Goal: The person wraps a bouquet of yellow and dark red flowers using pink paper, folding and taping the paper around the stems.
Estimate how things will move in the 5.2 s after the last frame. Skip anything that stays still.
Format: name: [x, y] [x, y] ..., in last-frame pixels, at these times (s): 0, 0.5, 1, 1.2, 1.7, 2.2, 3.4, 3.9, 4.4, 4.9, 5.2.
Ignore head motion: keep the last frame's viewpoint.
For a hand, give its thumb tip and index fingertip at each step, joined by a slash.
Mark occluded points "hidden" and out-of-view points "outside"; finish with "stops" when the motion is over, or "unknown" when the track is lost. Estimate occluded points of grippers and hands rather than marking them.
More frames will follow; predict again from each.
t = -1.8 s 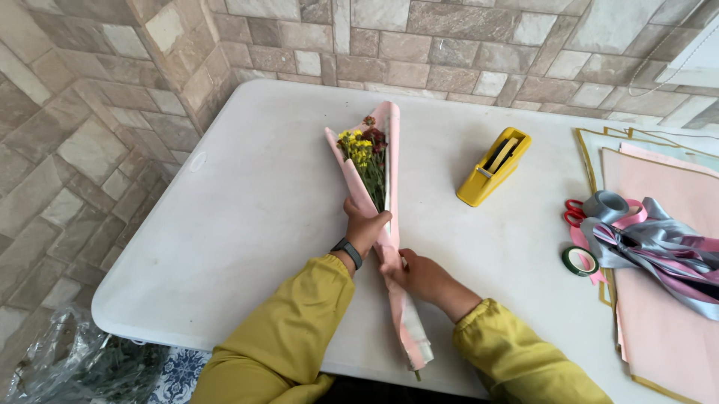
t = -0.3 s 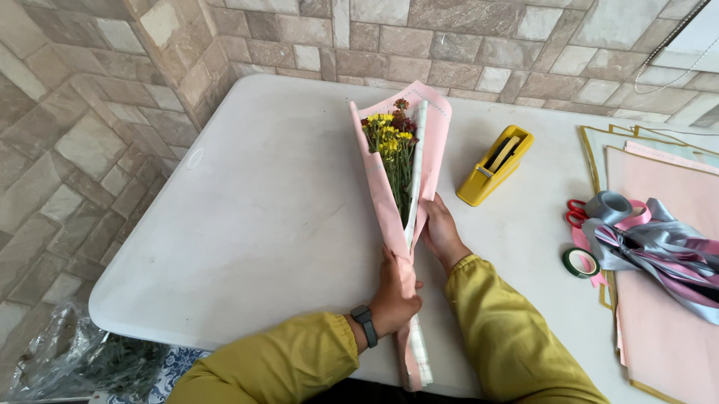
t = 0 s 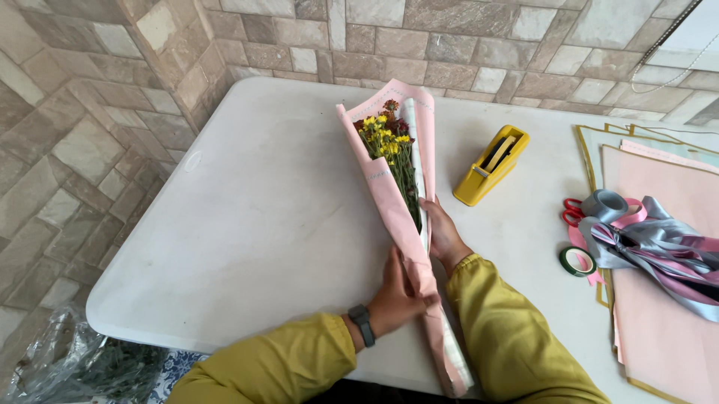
flower bouquet wrapped in pink paper: [407, 219] [401, 240] [396, 235] [398, 238] [404, 246] [401, 261] [394, 251] [425, 244] [428, 251] stops
left hand: [439, 299]/[394, 242] [332, 162]/[342, 168] [329, 167]/[319, 175] [304, 169]/[295, 150] [309, 180]/[309, 174] [298, 176]/[294, 177] [304, 180]/[298, 193] [297, 192]/[295, 193] [310, 207]/[310, 206] [317, 210]/[318, 203] [315, 202]/[312, 203]
right hand: [421, 201]/[415, 191] [409, 217]/[409, 197] [395, 183]/[402, 184] [391, 188]/[402, 191] [401, 193]/[411, 200] [411, 204]/[420, 196] [453, 302]/[457, 284] [510, 268]/[492, 247] [513, 265]/[499, 251] [512, 266]/[495, 253] [510, 264]/[493, 248]

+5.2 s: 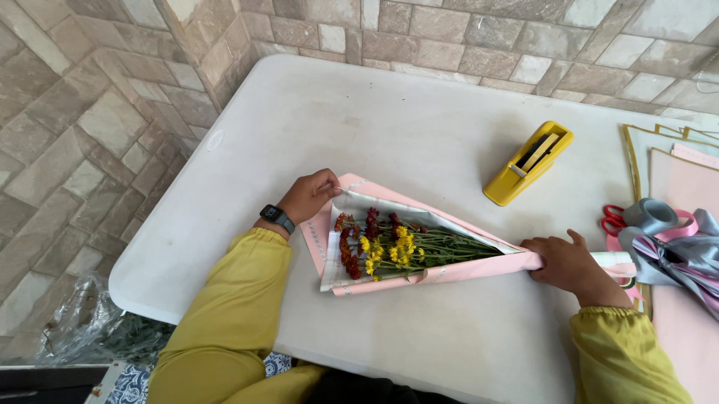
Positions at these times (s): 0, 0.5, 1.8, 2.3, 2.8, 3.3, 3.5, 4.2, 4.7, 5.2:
flower bouquet wrapped in pink paper: [449, 251] [446, 252] [418, 210] [407, 210] [397, 214] [389, 216] [396, 208] [427, 172] stops
left hand: [338, 192]/[335, 192] [332, 188]/[328, 192] [397, 239]/[391, 212] [416, 265]/[369, 224] [412, 272]/[405, 264] [410, 280]/[398, 270] [421, 274]/[390, 260] [469, 253]/[464, 214] [489, 265]/[506, 255] [632, 351]/[674, 348]
right hand: [536, 270]/[519, 252] [538, 272]/[523, 259] [456, 292]/[466, 255] [405, 291]/[420, 254] [403, 239]/[419, 241] [374, 254]/[394, 239] [390, 232]/[408, 224] [468, 276]/[472, 250] [567, 326]/[569, 298] [656, 382]/[673, 360]

